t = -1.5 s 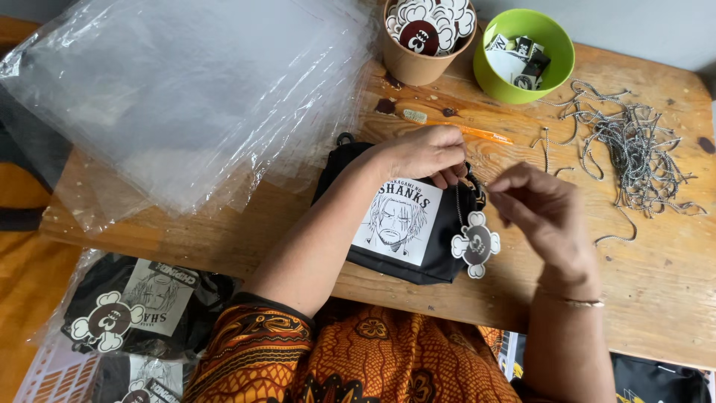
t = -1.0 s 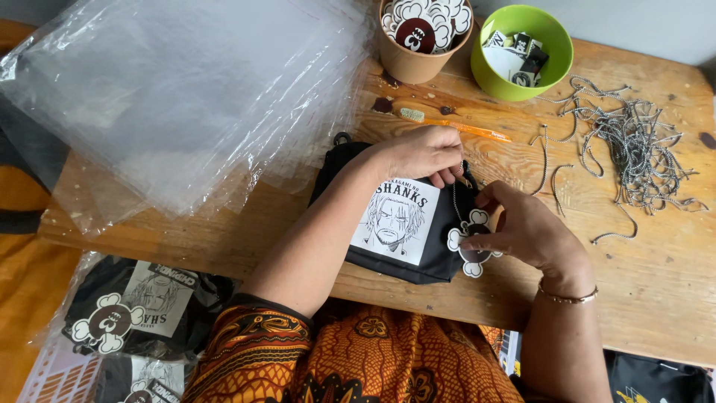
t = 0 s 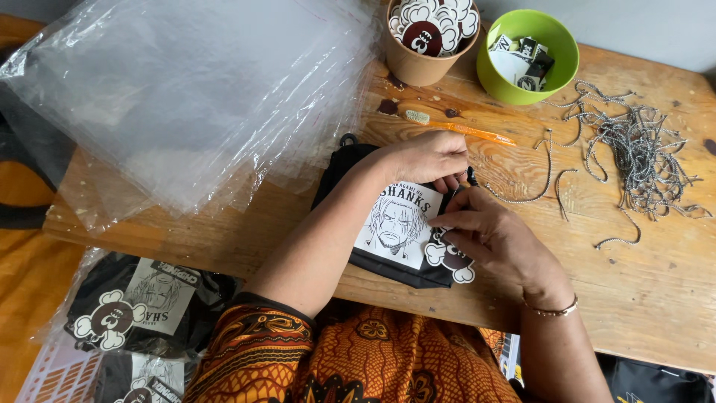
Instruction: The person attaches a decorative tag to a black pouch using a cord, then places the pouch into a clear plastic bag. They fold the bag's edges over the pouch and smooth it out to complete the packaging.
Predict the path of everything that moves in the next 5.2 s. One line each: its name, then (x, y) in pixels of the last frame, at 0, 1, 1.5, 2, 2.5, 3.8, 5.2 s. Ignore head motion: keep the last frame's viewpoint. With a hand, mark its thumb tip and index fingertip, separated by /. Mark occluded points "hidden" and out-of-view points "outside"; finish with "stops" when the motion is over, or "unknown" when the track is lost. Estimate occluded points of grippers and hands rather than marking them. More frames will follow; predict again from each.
skull-and-crossbones tag with cord: (453, 254) (452, 239) (456, 242) (462, 234) (475, 226) (432, 213) (437, 207)
left hand: (477, 166)/(464, 174) (478, 164)/(463, 174) (478, 164)/(464, 175) (476, 157)/(458, 168) (478, 162)/(459, 174) (480, 160)/(457, 172) (468, 163)/(478, 157)
right hand: (445, 236)/(430, 224) (435, 212)/(433, 208) (438, 242)/(438, 237) (445, 231)/(447, 222) (481, 203)/(486, 191) (463, 171)/(461, 175) (459, 185)/(464, 177)

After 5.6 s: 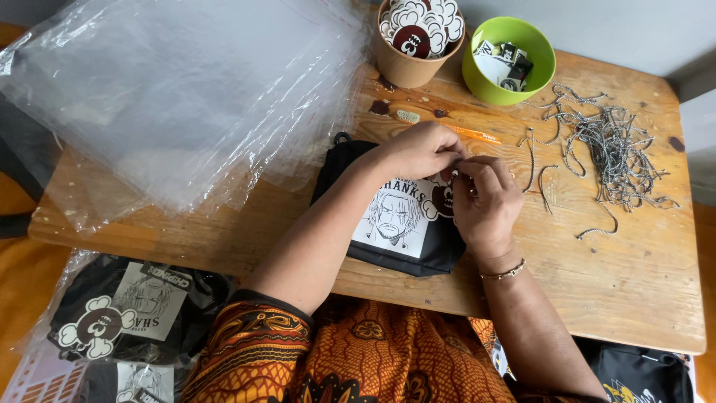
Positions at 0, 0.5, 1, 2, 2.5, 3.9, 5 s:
left hand: (457, 153)/(463, 162) (459, 158)/(446, 177) (452, 148)/(449, 154) (470, 170)/(467, 165) (462, 169)/(462, 163) (458, 166)/(455, 173) (463, 203)/(466, 180)
right hand: (461, 171)/(460, 166) (462, 166)/(457, 166) (445, 174)/(447, 174) (453, 170)/(450, 185) (472, 165)/(457, 176) (463, 172)/(457, 175) (478, 176)/(488, 178)

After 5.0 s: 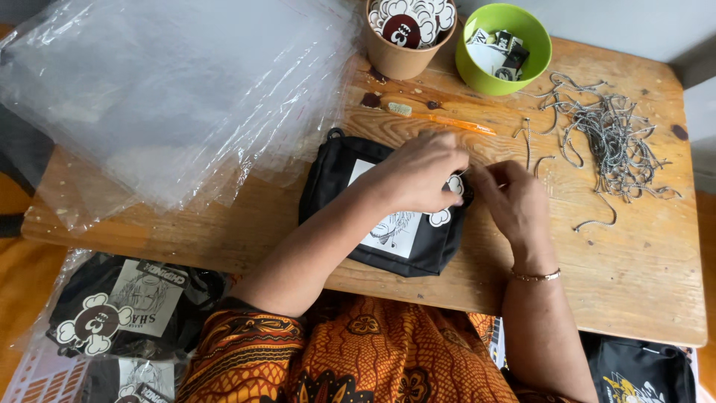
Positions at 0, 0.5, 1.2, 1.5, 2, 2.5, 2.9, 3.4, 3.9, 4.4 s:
black pouch with white Shanks print: (386, 206) (412, 191) (389, 196) (418, 196) (425, 198) (425, 192) stops
skull-and-crossbones tag with cord: (446, 197) (469, 181) (455, 186) (481, 183) (480, 183) (481, 176) stops
left hand: (456, 199)/(460, 175) (460, 199)/(483, 140) (475, 230)/(455, 149) (499, 227)/(477, 138) (468, 214)/(444, 140) (472, 207)/(443, 135) (466, 202)/(438, 134) (474, 222)/(472, 158) (463, 215)/(463, 152) (463, 215)/(465, 151)
right hand: (473, 170)/(484, 172) (490, 156)/(491, 146) (475, 152)/(470, 140) (495, 139)/(490, 130) (461, 178)/(474, 149) (455, 182)/(477, 140) (465, 164)/(482, 144) (504, 84)/(507, 80) (500, 75)/(486, 62) (492, 74)/(494, 66)

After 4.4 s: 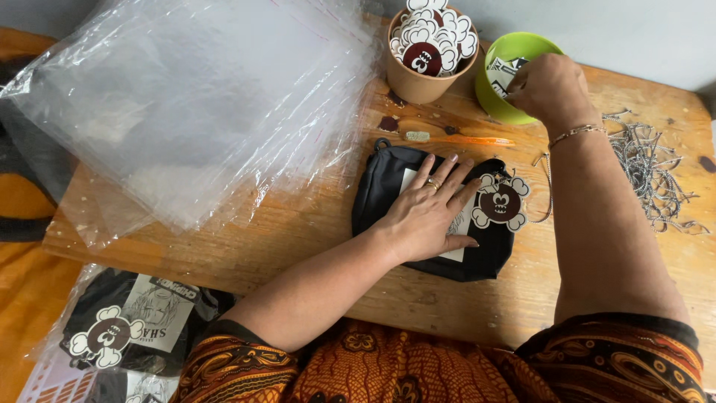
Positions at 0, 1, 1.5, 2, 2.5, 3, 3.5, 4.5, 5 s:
small square sticker with round logo: hidden (510, 71) (549, 64) (478, 161) (474, 179) (473, 176) (463, 183) (422, 230) (428, 226)
left hand: (478, 244)/(481, 179) (478, 244)/(480, 179) (482, 242)/(479, 177) (446, 146)/(464, 201) (463, 186)/(464, 192) (466, 184)/(465, 187) (455, 182)/(458, 175) (409, 233)/(404, 203) (413, 238)/(405, 208)
right hand: (510, 99)/(512, 91) (528, 79)/(516, 73) (570, 50)/(568, 36) (491, 143)/(505, 137) (507, 165)/(509, 165) (489, 178)/(489, 173) (477, 183)/(475, 177) (435, 223)/(428, 216) (440, 219)/(434, 214)

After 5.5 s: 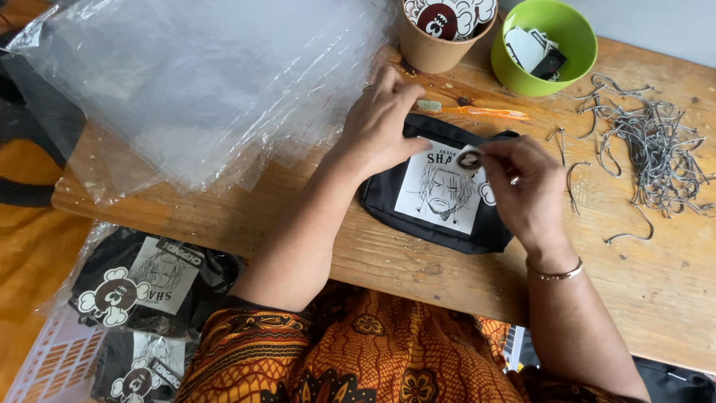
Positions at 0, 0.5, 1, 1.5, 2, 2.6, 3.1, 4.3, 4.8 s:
black pouch with white Shanks print: (441, 184) (441, 184) (441, 184) (441, 184) (441, 184) (438, 209) (443, 221) (464, 211) (464, 211)
skull-and-crossbones tag with cord: (501, 182) (501, 182) (501, 182) (501, 182) (501, 182) (507, 216) (508, 249) (501, 258) (501, 258)
small square sticker with round logo: (470, 160) (435, 199) (424, 204) (413, 201) (412, 201) (403, 214) (404, 220) (425, 186) (425, 186)
clear plastic bag: hidden hidden hidden hidden hidden hidden (209, 86) (251, 71) (428, 111)
left hand: (430, 148)/(417, 91) (420, 160)/(415, 118) (421, 160)/(414, 121) (418, 159)/(414, 120) (419, 158)/(415, 120) (416, 130)/(396, 133) (420, 154)/(403, 152) (355, 68)/(343, 69) (440, 178)/(447, 187)
right hand: (482, 157)/(480, 151) (449, 190)/(440, 183) (436, 195)/(430, 189) (425, 193)/(423, 189) (427, 192)/(424, 185) (498, 152)/(524, 182) (476, 183)/(475, 179) (515, 163)/(517, 159) (522, 130)/(503, 128)

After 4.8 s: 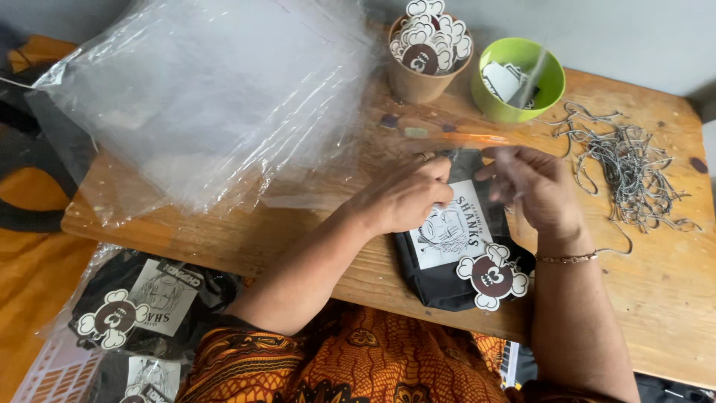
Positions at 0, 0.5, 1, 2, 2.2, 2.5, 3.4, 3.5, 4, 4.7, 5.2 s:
skull-and-crossbones tag with cord: (492, 275) (492, 275) (492, 275) (492, 275) (492, 275) (492, 275) (492, 275) (492, 275) (487, 274) (479, 284) (482, 291)
clear plastic bag: (414, 140) (402, 154) (380, 179) (345, 182) (352, 187) (338, 180) (329, 160) (327, 162) (327, 161) (327, 163) (334, 174)
left hand: (430, 200)/(437, 208) (400, 233)/(403, 205) (459, 203)/(447, 193) (431, 174)/(434, 182) (448, 211)/(436, 203) (435, 196)/(430, 189) (401, 171)/(390, 160) (401, 169)/(391, 158) (401, 166)/(389, 158) (401, 171)/(396, 162) (417, 168)/(415, 136)
right hand: (502, 155)/(486, 154) (482, 176)/(480, 181) (450, 215)/(440, 213) (491, 179)/(454, 196) (446, 207)/(446, 200) (467, 187)/(465, 194) (476, 193)/(480, 156) (468, 198)/(461, 156) (462, 198)/(484, 148) (467, 207)/(489, 166) (481, 206)/(495, 173)

